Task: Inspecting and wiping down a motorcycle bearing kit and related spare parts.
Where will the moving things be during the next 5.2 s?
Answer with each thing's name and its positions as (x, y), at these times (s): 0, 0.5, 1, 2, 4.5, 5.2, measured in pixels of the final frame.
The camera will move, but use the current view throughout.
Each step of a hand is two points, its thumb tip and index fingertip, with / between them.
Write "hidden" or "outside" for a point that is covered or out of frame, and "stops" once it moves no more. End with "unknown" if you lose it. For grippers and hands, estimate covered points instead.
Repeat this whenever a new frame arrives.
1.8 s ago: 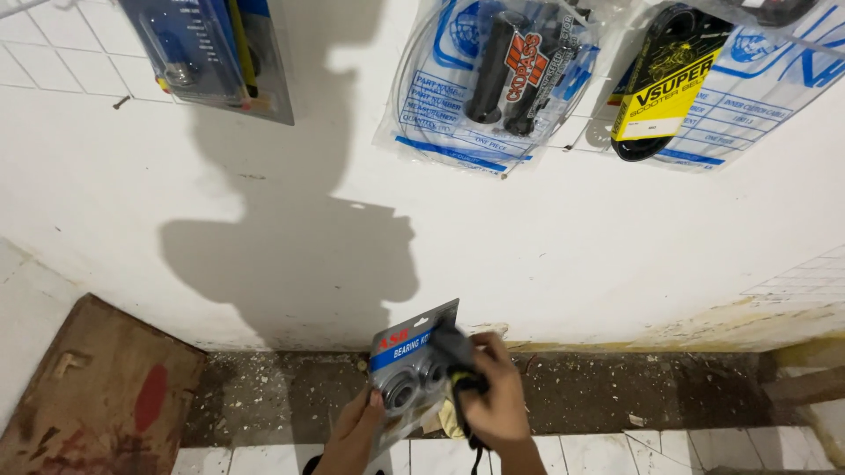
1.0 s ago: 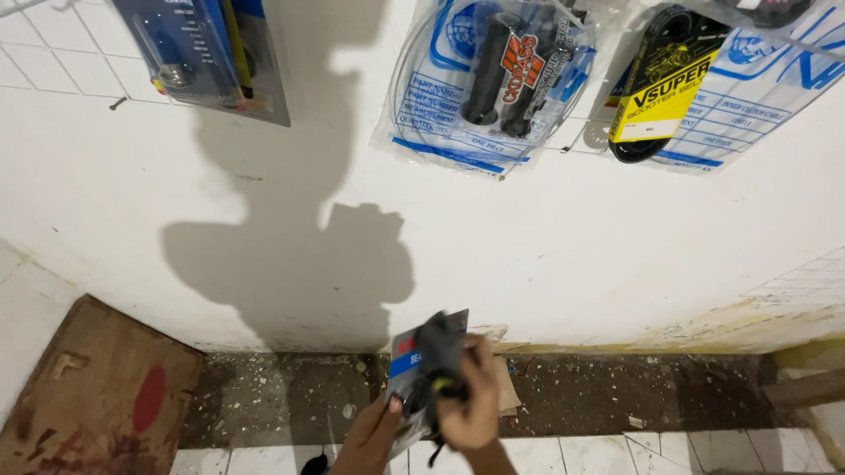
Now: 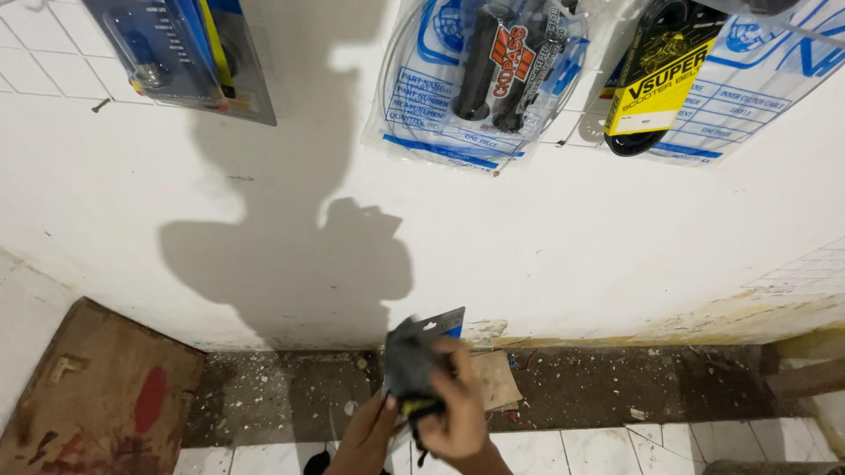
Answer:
ASB bearing kit blister pack: (445, 327) (397, 368) (434, 323) (383, 348) hidden (401, 338)
gray cloth with black and yellow trim: (413, 371) (428, 367) (409, 373) (410, 342) (394, 338) (446, 336)
left hand: (391, 403)/(403, 397) (389, 396)/(406, 395) (387, 397)/(399, 386) (352, 374)/(363, 365) unknown
right hand: (417, 406)/(413, 367) (437, 391)/(432, 350) (419, 407)/(416, 366) (416, 372)/(418, 324) (399, 364)/(392, 321) (442, 356)/(445, 326)

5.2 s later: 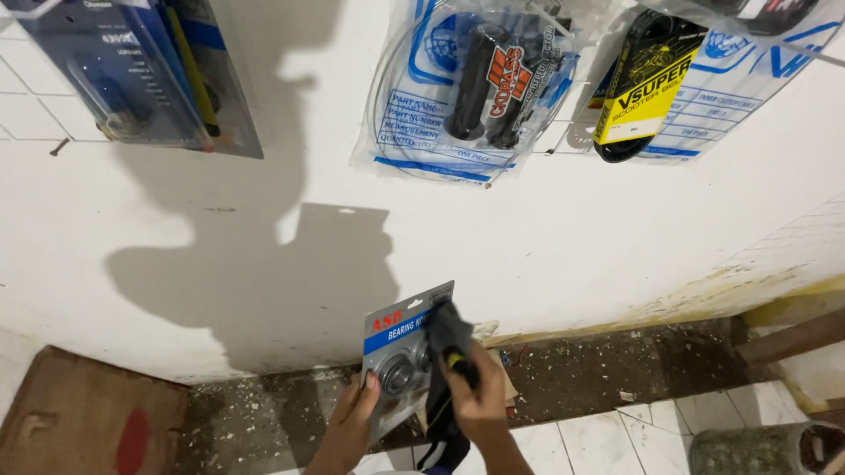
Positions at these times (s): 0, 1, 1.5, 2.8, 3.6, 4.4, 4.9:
ASB bearing kit blister pack: (404, 362) (393, 362) (386, 360) (402, 347) (394, 341) (373, 361) (379, 366)
gray cloth with black and yellow trim: (450, 356) (446, 344) (417, 367) (420, 401) (407, 405) (441, 360) (446, 362)
left hand: (371, 374)/(387, 380) (354, 375)/(371, 371) (359, 377)/(381, 375) (371, 375)/(388, 375) (371, 377)/(383, 349) (322, 373)/(347, 367) (332, 385)/(351, 374)
right hand: (449, 377)/(448, 346) (445, 361)/(440, 333) (428, 390)/(434, 359) (422, 420)/(409, 394) (410, 427)/(396, 406) (444, 374)/(435, 341) (451, 382)/(440, 355)

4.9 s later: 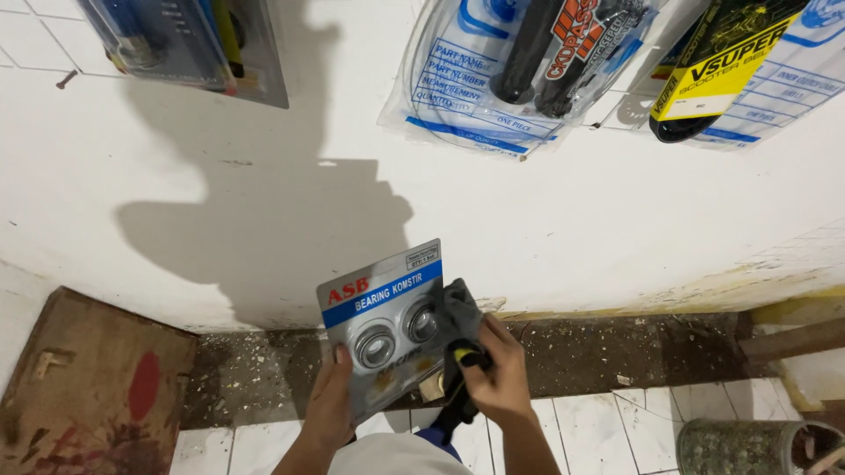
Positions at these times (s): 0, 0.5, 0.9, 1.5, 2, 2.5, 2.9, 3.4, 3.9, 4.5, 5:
ASB bearing kit blister pack: (389, 335) (379, 326) (391, 323) (398, 334) (395, 339) (399, 343) (396, 333) (399, 338) (401, 340) (370, 319) (374, 312)
gray cloth with black and yellow trim: (461, 338) (421, 378) (424, 380) (488, 345) (476, 346) (453, 349) (472, 335) (441, 353) (438, 345) (440, 351) (384, 415)
left hand: (340, 350)/(359, 340) (338, 353)/(358, 342) (358, 365)/(369, 368) (355, 365)/(373, 362) (346, 355)/(371, 349) (357, 357)/(381, 355) (350, 352)/(370, 350) (374, 358)/(389, 354) (366, 358)/(380, 357) (319, 342)/(351, 326) (325, 340)/(355, 328)
right hand: (464, 359)/(455, 330) (426, 396)/(412, 361) (426, 400)/(420, 382) (492, 328)/(485, 318) (481, 341)/(473, 332) (455, 357)/(448, 350) (474, 336)/(466, 333) (436, 363)/(426, 338) (435, 355)/(430, 339) (436, 370)/(429, 348) (412, 438)/(387, 406)

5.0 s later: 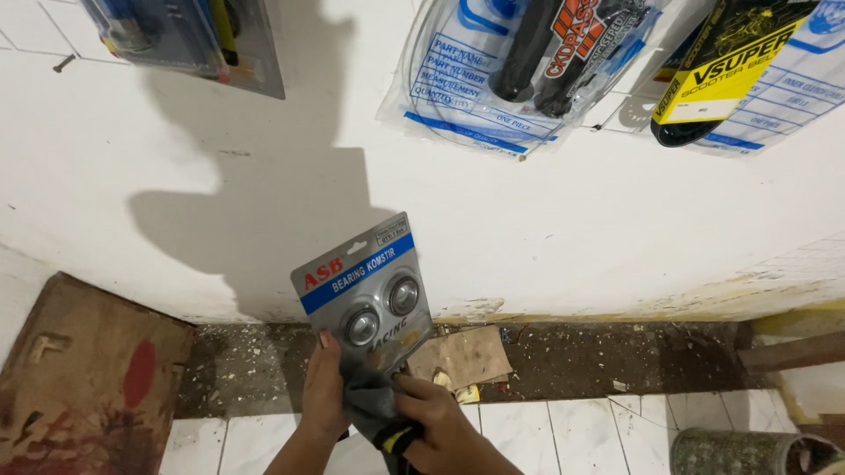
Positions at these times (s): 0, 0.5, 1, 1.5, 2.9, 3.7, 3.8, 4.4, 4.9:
ASB bearing kit blister pack: (371, 309) (351, 304) (348, 302) (346, 304) (353, 303) (350, 303) (349, 302) (356, 307) (371, 319)
gray cloth with black and yellow trim: (376, 412) (437, 367) (403, 405) (452, 352) (427, 375) (454, 362) (467, 360) (463, 380) (439, 383)
left hand: (321, 335)/(352, 325) (296, 327)/(337, 300) (294, 327)/(336, 300) (292, 329)/(336, 299) (302, 333)/(341, 306) (298, 332)/(335, 307) (295, 326)/(339, 302) (367, 356)/(360, 330) (377, 374)/(377, 354)
right hand: (403, 436)/(379, 403) (442, 390)/(431, 358) (429, 426)/(402, 395) (448, 358)/(448, 337) (413, 372)/(421, 330) (442, 365)/(452, 332) (455, 362)/(467, 325) (448, 389)/(453, 350) (424, 387)/(425, 359)

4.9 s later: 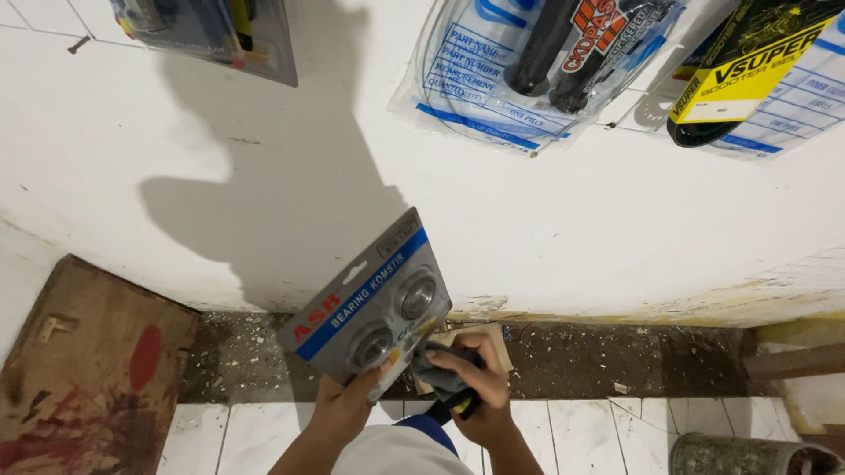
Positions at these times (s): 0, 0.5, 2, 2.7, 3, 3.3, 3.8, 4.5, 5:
ASB bearing kit blister pack: (378, 311) (398, 323) (424, 356) (421, 346) (401, 336) (391, 321) (378, 312) (392, 313) (396, 313)
gray cloth with black and yellow trim: (446, 377) (446, 383) (458, 379) (446, 373) (443, 372) (440, 370) (463, 377) (420, 377) (459, 339)
left hand: (383, 366)/(383, 346) (392, 381)/(395, 357) (397, 393)/(413, 351) (393, 390)/(405, 350) (387, 387)/(391, 349) (379, 380)/(380, 355) (373, 351)/(367, 327) (380, 362)/(389, 349) (382, 364)/(388, 346)
right hand: (431, 381)/(433, 353) (423, 393)/(425, 352) (432, 391)/(451, 352) (431, 383)/(435, 358) (426, 385)/(435, 349) (427, 385)/(427, 360) (452, 381)/(452, 359) (421, 387)/(422, 355) (454, 345)/(450, 323)

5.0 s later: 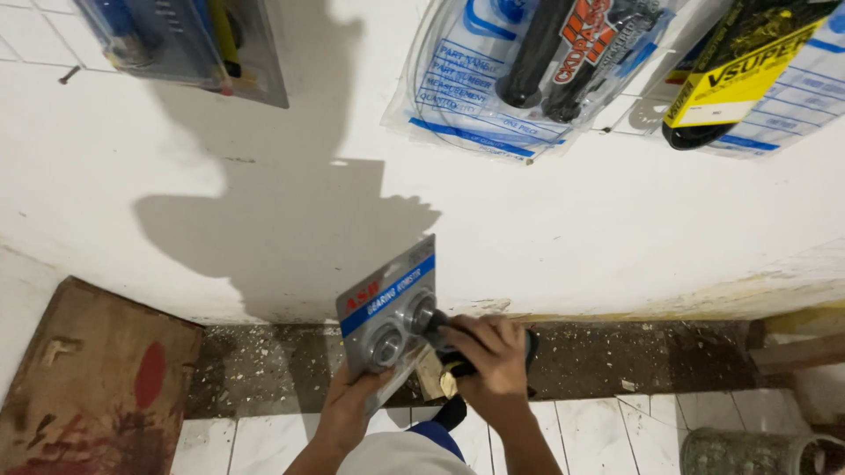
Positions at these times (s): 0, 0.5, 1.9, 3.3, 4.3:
ASB bearing kit blister pack: (393, 323) (394, 326) (386, 337) (398, 337) (407, 351)
gray cloth with black and yellow trim: (456, 347) (420, 383) (463, 355) (442, 368) (484, 336)
left hand: (381, 376)/(386, 357) (359, 350)/(381, 341) (336, 348)/(368, 339) (352, 351)/(382, 344) (351, 357)/(378, 361)
right hand: (451, 353)/(446, 332) (414, 394)/(410, 374) (460, 360)/(451, 347) (446, 380)/(432, 368) (486, 348)/(485, 318)

